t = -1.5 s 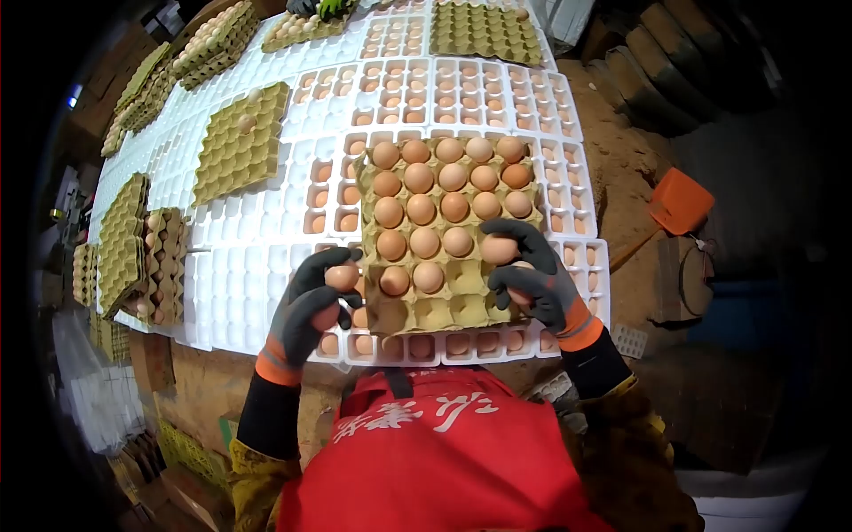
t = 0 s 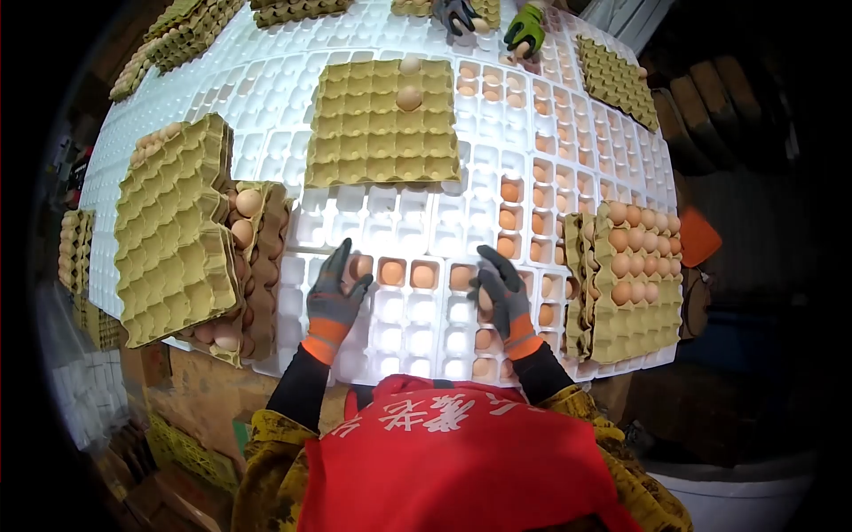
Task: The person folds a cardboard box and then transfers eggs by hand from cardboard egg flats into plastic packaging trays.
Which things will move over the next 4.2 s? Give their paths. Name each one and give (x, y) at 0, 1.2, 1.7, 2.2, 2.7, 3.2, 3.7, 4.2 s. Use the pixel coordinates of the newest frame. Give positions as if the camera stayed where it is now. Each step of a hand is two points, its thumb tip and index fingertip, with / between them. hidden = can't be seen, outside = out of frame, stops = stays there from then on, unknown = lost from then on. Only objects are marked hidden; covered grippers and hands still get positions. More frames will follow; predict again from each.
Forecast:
brown egg: (347, 282) (325, 274) stops
brown egg: (486, 298) (489, 281) stops
brown egg: (622, 291) (622, 292) hidden hidden hidden hidden (338, 228) (353, 230)
brown egg: (636, 291) (636, 291) (673, 282) (659, 274) (662, 330) (571, 284) (479, 242) (479, 242)
brown egg: (651, 291) (683, 301) (677, 305) (671, 323) (664, 342) (588, 289) (501, 234) (480, 214)
brown egg: (620, 265) (620, 265) hidden hidden hidden (387, 215) (383, 233) (383, 233)
brown egg: (636, 265) (636, 265) (636, 265) (655, 269) (662, 307) (444, 234) stops
brown egg: (635, 238) (635, 238) (635, 238) (635, 238) (649, 250) (409, 229) (425, 236) (425, 236)
left hand: (359, 280)/(348, 242) (628, 295)/(633, 279) (618, 282)/(628, 267) (666, 232)/(658, 216) (639, 261)/(643, 230) (408, 241)/(404, 214) (345, 225)/(348, 200) (359, 214)/(354, 194)
right hand: (482, 273)/(480, 251) (698, 307)/(695, 287) (686, 301)/(681, 276) (667, 287)/(675, 265) (673, 322)/(676, 296) (452, 250)/(452, 225) (503, 212)/(504, 194) (625, 280)/(634, 254)

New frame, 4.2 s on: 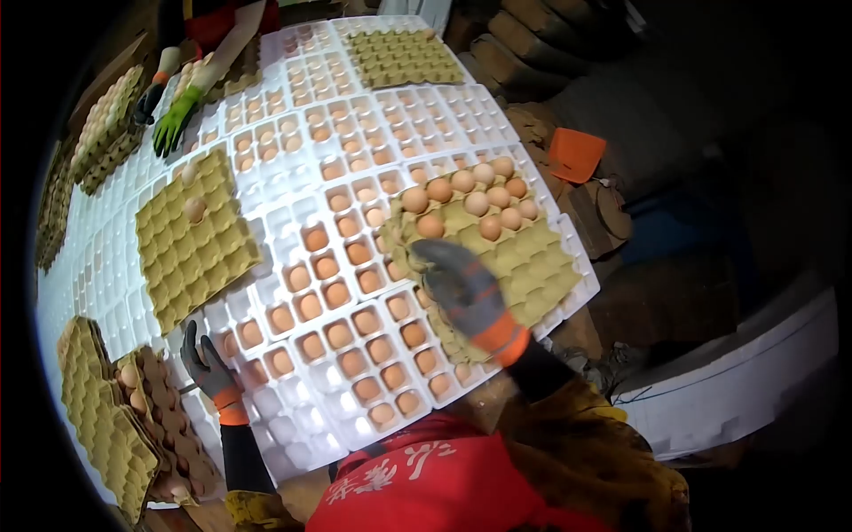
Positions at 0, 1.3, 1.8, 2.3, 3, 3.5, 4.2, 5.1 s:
brown egg: (490, 227) (484, 209) (358, 310) (258, 399) (238, 413) (232, 419) (226, 426) (226, 426)
brown egg: (511, 218) (582, 194) (578, 209) (480, 350) (332, 407) hidden hidden hidden
dark brown egg: (515, 188) (559, 172) (551, 180) (452, 347) (322, 377) stops
pale brown egg: (498, 197) (484, 182) hidden hidden hidden (247, 411) stops
pale egg: (483, 173) hidden hidden (269, 377) (270, 401) stops
brown egg: (430, 226) (430, 226) (430, 226) (430, 226) (430, 226) (430, 226) (434, 226) (377, 262)
brown egg: (415, 199) (415, 199) (415, 199) (415, 199) (415, 199) (415, 199) (415, 199) (388, 218)
brown egg: (463, 181) (463, 181) (463, 181) (463, 181) (463, 181) (463, 181) (463, 181) (447, 170)
pale egg: (477, 203) (477, 203) (477, 203) (477, 203) (477, 203) (477, 203) (471, 205) (439, 297)
left hand: (202, 340)/(191, 325) (502, 181)/(495, 164) (481, 193)/(469, 173) (279, 392)/(255, 377) (256, 421)/(237, 399) (225, 419)/(219, 409) (446, 245)/(447, 204) (380, 230)/(390, 211)
right hand: (431, 278)/(419, 248) (578, 177)/(564, 159) (569, 185)/(556, 175) (469, 360)/(438, 331) (317, 390)/(310, 369) (336, 424)/(317, 411) (495, 213)/(482, 189) (458, 194)/(450, 162)

